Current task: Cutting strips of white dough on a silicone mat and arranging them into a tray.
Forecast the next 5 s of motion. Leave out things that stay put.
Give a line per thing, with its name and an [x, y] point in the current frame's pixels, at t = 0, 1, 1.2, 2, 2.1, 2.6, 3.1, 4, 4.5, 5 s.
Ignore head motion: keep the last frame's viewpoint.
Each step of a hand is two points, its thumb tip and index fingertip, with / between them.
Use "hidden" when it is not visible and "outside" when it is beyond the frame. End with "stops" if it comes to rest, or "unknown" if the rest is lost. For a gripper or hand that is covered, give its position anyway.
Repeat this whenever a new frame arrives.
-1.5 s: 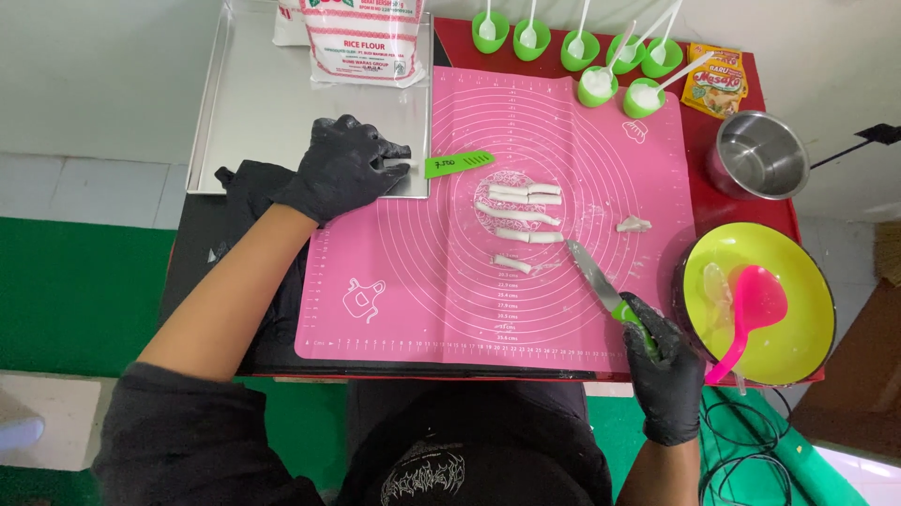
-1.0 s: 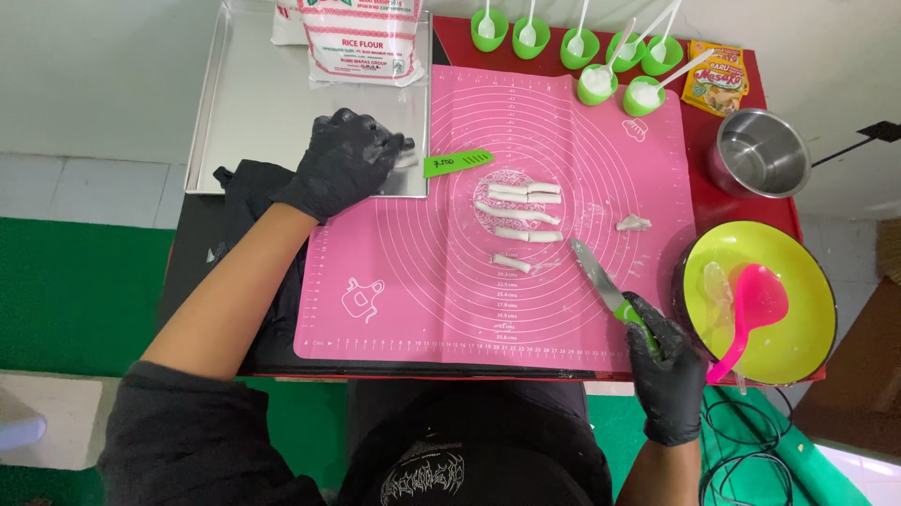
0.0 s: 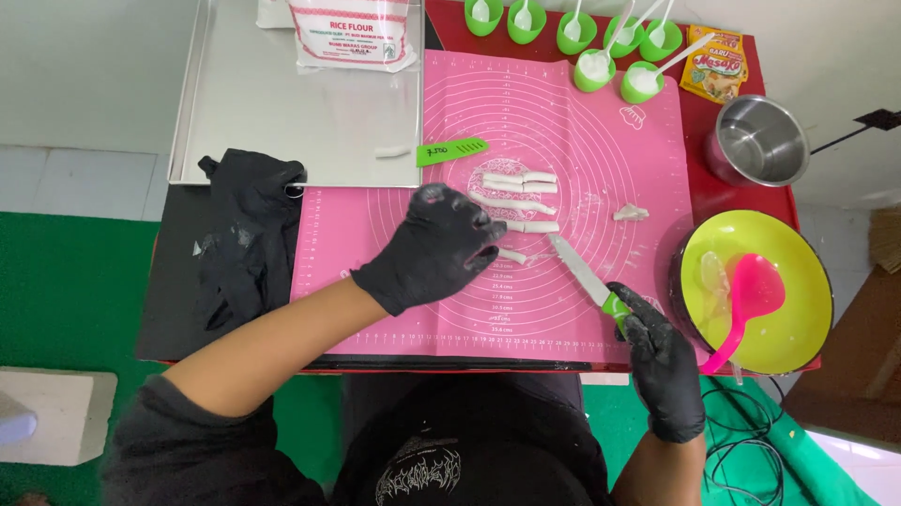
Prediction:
green-handled knife: [605, 298] [598, 307] [597, 309] [580, 316] [580, 316] [573, 314] [585, 310] [559, 332] [554, 337] [548, 331]
left hand: [494, 248]/[497, 230] [507, 261]/[513, 248] [509, 264]/[518, 235] [494, 254]/[517, 248] [496, 254]/[516, 246] [494, 255]/[516, 248] [495, 257]/[518, 247] [499, 254]/[520, 250] stops
right hand: [627, 318]/[615, 287] [614, 327]/[611, 297] [612, 330]/[609, 300] [596, 335]/[593, 309] [596, 334]/[593, 309] [582, 334]/[583, 305] [597, 330]/[600, 301] [560, 360]/[577, 319] [555, 368]/[573, 325] [549, 365]/[565, 320]

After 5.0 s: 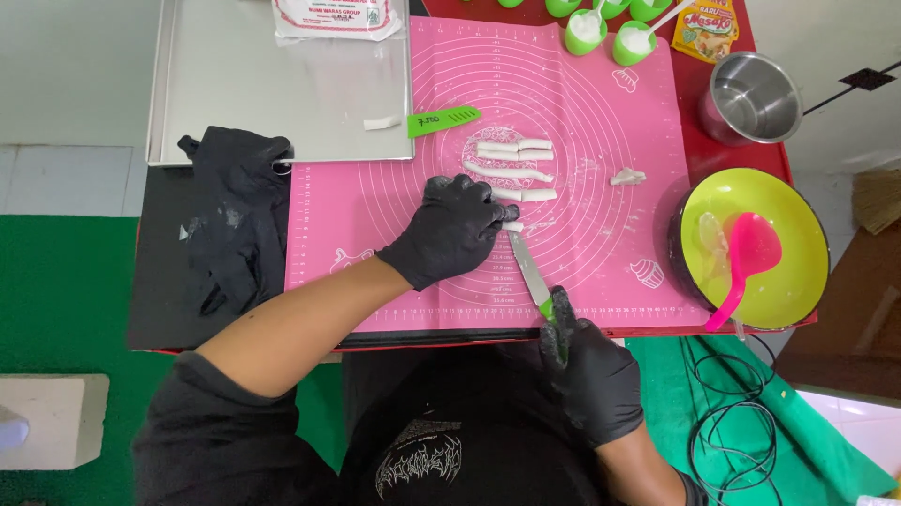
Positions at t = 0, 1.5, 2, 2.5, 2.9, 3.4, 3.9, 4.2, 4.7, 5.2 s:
green-handled knife: [545, 302] [538, 299] [544, 303] [591, 305] [594, 303] [590, 297] [573, 287] stops
right hand: [548, 336]/[562, 290] [543, 330]/[555, 287] [550, 333]/[560, 289] [602, 337]/[609, 299] [605, 333]/[612, 295] [600, 325]/[607, 289] [581, 310]/[589, 278] [573, 307]/[579, 275] [573, 303]/[579, 275] [579, 307]/[586, 276]

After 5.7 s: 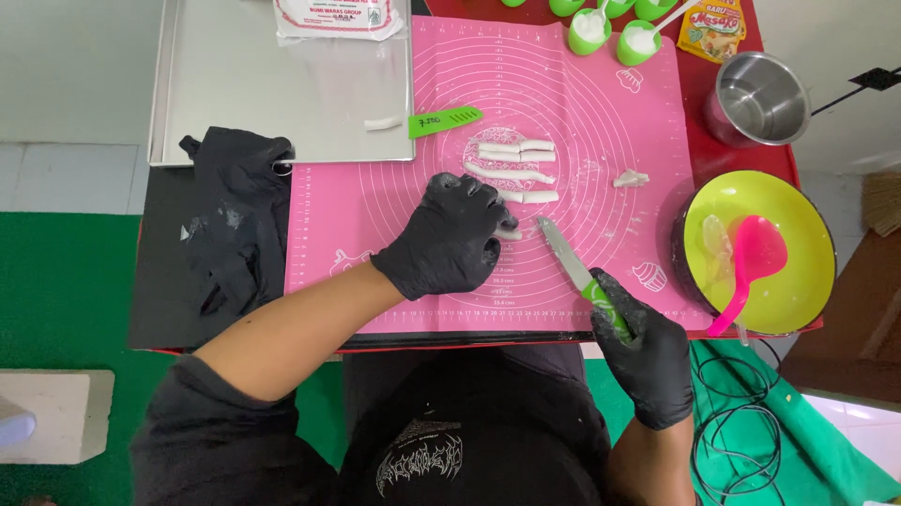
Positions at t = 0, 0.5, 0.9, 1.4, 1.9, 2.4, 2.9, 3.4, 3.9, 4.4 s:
green-handled knife: [588, 287] [592, 287] [584, 288] [583, 287] [583, 287] [589, 284] [587, 282] [563, 269] stops
short white dough strip: [507, 235] [506, 235] [510, 236] [512, 238] [513, 239] [515, 235] [503, 207] [506, 197] [507, 206] [501, 187]
left hand: [496, 238]/[503, 217] [501, 244]/[498, 224] [504, 237]/[505, 227] [510, 240]/[503, 229] [514, 238]/[498, 235] [515, 235]/[496, 229] [515, 200]/[509, 198] [504, 184]/[515, 189] [515, 190]/[523, 200] [487, 178]/[506, 183]
right hand: [593, 311]/[604, 277] [597, 311]/[610, 278] [587, 311]/[597, 279] [589, 309]/[595, 276] [590, 308]/[598, 277] [598, 305]/[606, 271] [591, 304]/[599, 269] [573, 293]/[577, 259] [548, 264]/[569, 221] [526, 244]/[530, 209]

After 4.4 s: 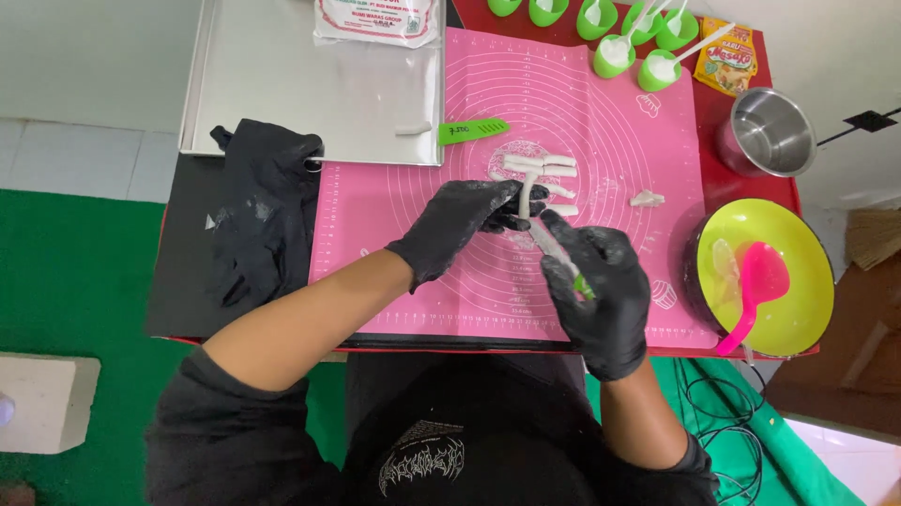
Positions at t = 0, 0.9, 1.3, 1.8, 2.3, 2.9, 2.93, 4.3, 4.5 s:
green knife sheath: [473, 131] [473, 131] [473, 131] [473, 131] [473, 131] [473, 131] [473, 131] [644, 104] [641, 127]
short white dough strip: [525, 197] [401, 97] [416, 114] [413, 118] [413, 118] [413, 118] [413, 118] hidden hidden
left hand: [513, 187]/[529, 194] [395, 95]/[402, 91] [426, 119]/[412, 105] [407, 76]/[408, 99] [404, 45]/[400, 46] [385, 99]/[385, 84] [386, 98]/[385, 84] [447, 80]/[439, 73] [478, 114]/[482, 94]
right hand: [548, 254]/[555, 220] [628, 275]/[632, 243] [629, 276]/[639, 245] [649, 276]/[652, 252] [655, 291]/[656, 256] [640, 258]/[636, 222] [640, 258]/[636, 222] [640, 128]/[650, 113] [646, 145]/[652, 133]

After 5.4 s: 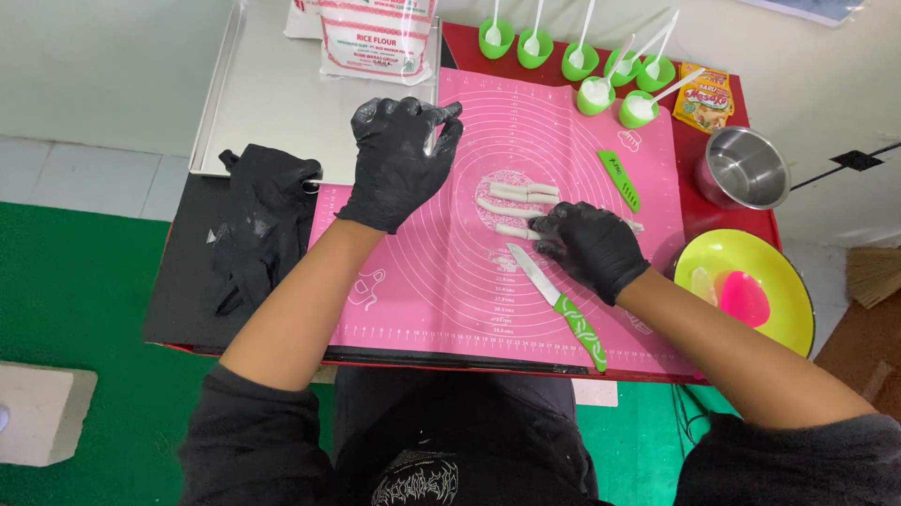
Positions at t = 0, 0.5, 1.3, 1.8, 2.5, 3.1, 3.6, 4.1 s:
left hand: [459, 124]/[440, 121] [454, 116]/[440, 124] [450, 118]/[446, 121] [448, 118]/[446, 117] [454, 124]/[459, 113] stops
right hand: [535, 250]/[545, 232] [538, 237]/[532, 221] [532, 233]/[537, 221] [553, 228]/[539, 217] [544, 243]/[543, 221] [544, 250]/[546, 225] [541, 259]/[545, 229] [541, 258]/[543, 236]

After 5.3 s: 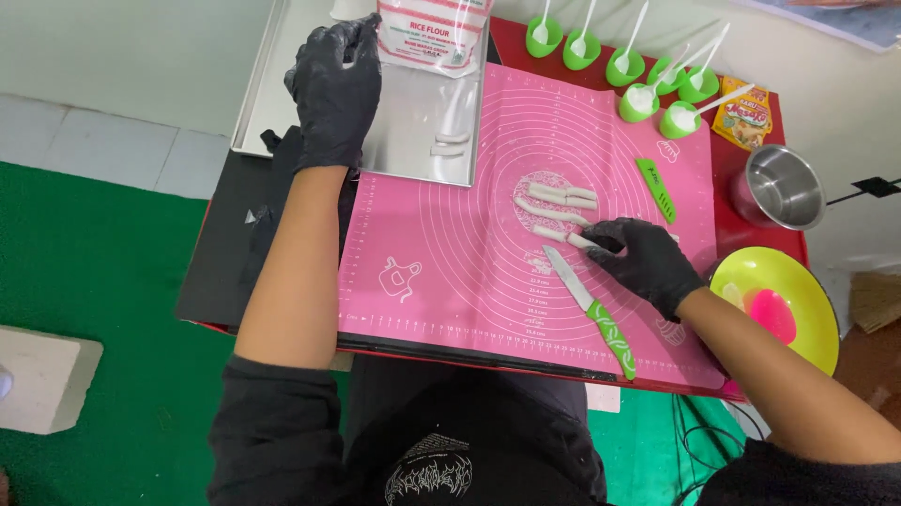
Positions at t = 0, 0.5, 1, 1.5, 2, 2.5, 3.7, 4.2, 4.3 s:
short white dough strip: [583, 243] [597, 224] [441, 121] [447, 124] [451, 126] stops
left hand: [369, 31]/[372, 25] [356, 27]/[357, 29] [342, 29]/[348, 24] [343, 30]/[348, 32] [344, 33]/[353, 35] [351, 34]/[358, 38] [361, 44]/[357, 47] [365, 42]/[365, 40] [366, 43]/[367, 40]
right hand: [585, 250]/[581, 233] [597, 230]/[598, 220] [455, 123]/[446, 114] [448, 124]/[452, 116] [452, 121]/[455, 122] [471, 119]/[458, 121] [449, 105]/[453, 97] [572, 146]/[560, 137] [588, 175]/[575, 164]

